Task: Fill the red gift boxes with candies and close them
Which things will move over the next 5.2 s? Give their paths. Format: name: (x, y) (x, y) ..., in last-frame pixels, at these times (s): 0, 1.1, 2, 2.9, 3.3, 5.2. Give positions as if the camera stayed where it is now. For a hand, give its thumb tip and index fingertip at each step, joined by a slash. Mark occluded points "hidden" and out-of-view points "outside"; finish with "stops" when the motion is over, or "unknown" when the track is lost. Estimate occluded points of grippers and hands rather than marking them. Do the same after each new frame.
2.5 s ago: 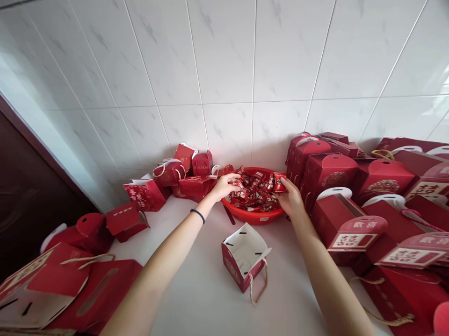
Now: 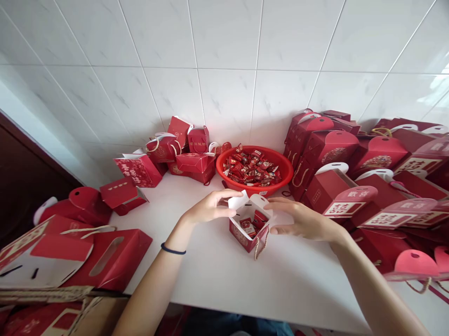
small red gift box with beige rope handle: (250, 227) (251, 229) (268, 228) outside outside (414, 177)
left hand: (237, 214)/(246, 196) (248, 217)/(247, 210) (255, 212)/(258, 216) (252, 211)/(250, 220) (255, 216)/(252, 225) unknown
right hand: (269, 230)/(259, 209) (268, 212)/(267, 206) (265, 242)/(268, 212) (438, 167)/outside (438, 172)/outside (279, 219)/(275, 216)

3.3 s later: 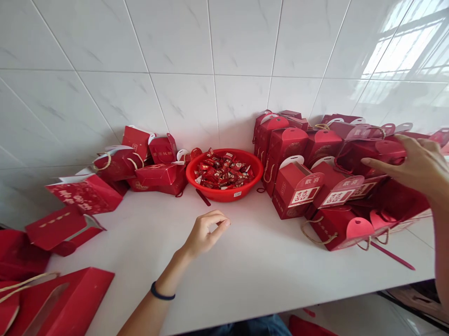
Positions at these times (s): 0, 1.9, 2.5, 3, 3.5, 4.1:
small red gift box with beige rope handle: (374, 159) (346, 161) stops
red gift box with rounded flaps and gold lettering: (65, 231) hidden (202, 237) (228, 236) (231, 234) (229, 220)
right hand: (361, 155)/(389, 138) (250, 218)/(247, 217) (230, 234)/(218, 217) (230, 218)/(232, 229) (249, 239)/(239, 207) (243, 220)/(242, 196)

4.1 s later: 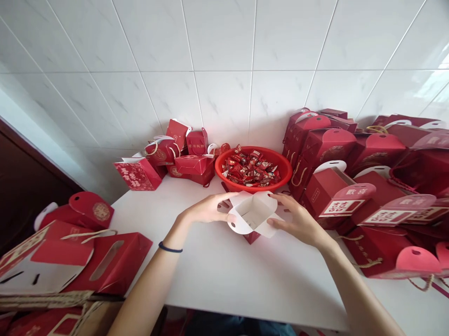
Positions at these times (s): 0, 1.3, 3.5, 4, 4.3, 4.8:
handful of red wrapped candies: hidden hidden (279, 160) (279, 159) (277, 159) (263, 162)
left hand: (238, 221)/(242, 194) (268, 158)/(270, 154) (257, 165)/(256, 152) unknown
right hand: (268, 219)/(268, 195) (258, 164)/(260, 157) (280, 153)/(281, 153) (278, 154)/(279, 153) (276, 154)/(278, 153) (262, 162)/(263, 159)

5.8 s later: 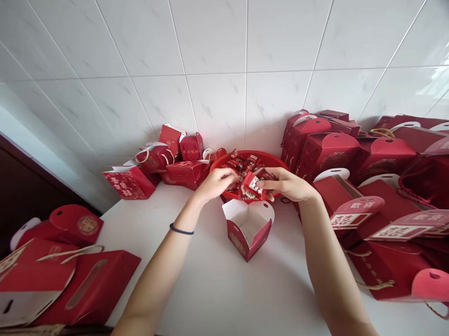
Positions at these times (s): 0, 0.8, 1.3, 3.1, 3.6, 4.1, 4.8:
red gift box with rounded flaps and gold lettering: (248, 228) (245, 241) (246, 238) (287, 270) hidden hidden outside
handful of red wrapped candies: (253, 186) (243, 239) (243, 239) hidden hidden hidden hidden
left hand: (241, 176)/(240, 184) (225, 239)/(236, 217) (225, 244)/(236, 216) (288, 260)/(281, 248) outside/(440, 219) (440, 227)/(426, 214) (417, 218)/(407, 210)
right hand: (255, 185)/(250, 184) (238, 218)/(234, 219) (265, 233)/(271, 218) (293, 284)/(284, 244) unknown

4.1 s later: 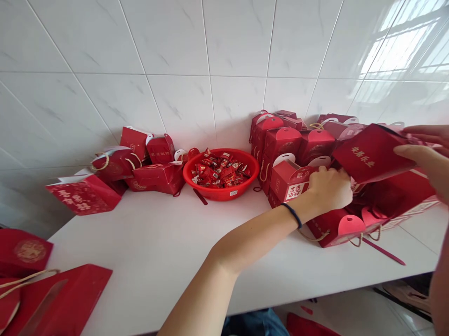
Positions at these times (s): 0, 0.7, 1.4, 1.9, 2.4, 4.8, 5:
red gift box with rounded flaps and gold lettering: hidden (350, 154) (335, 160) (328, 158) stops
left hand: (345, 185)/(340, 179) (334, 182)/(330, 179) (327, 210)/(325, 202) (326, 212)/(324, 204) (331, 216)/(331, 210) unknown

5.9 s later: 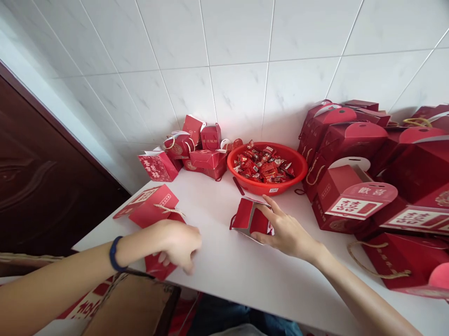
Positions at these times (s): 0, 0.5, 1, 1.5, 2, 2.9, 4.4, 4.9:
red gift box with gold emblem and red cord handles: (253, 219) (258, 219) (258, 221) (254, 229) (266, 222) stops
red gift box with oblong window: (161, 259) (166, 230) stops
handful of red wrapped candies: hidden hidden hidden hidden hidden (275, 163) (281, 156) (285, 158)
left hand: (187, 274)/(179, 267) (265, 202)/(264, 203) (279, 206)/(268, 207) (246, 214)/(253, 202) (253, 190)/(254, 191) (271, 172)/(273, 157) (259, 162)/(262, 162) (276, 182)/(274, 181)
right hand: (255, 235)/(254, 214) (261, 222)/(256, 205) (270, 216)/(281, 214) (276, 226)/(264, 205) (277, 170)/(274, 171) (273, 162)/(276, 163) (283, 148)/(284, 153) (288, 148)/(286, 150)

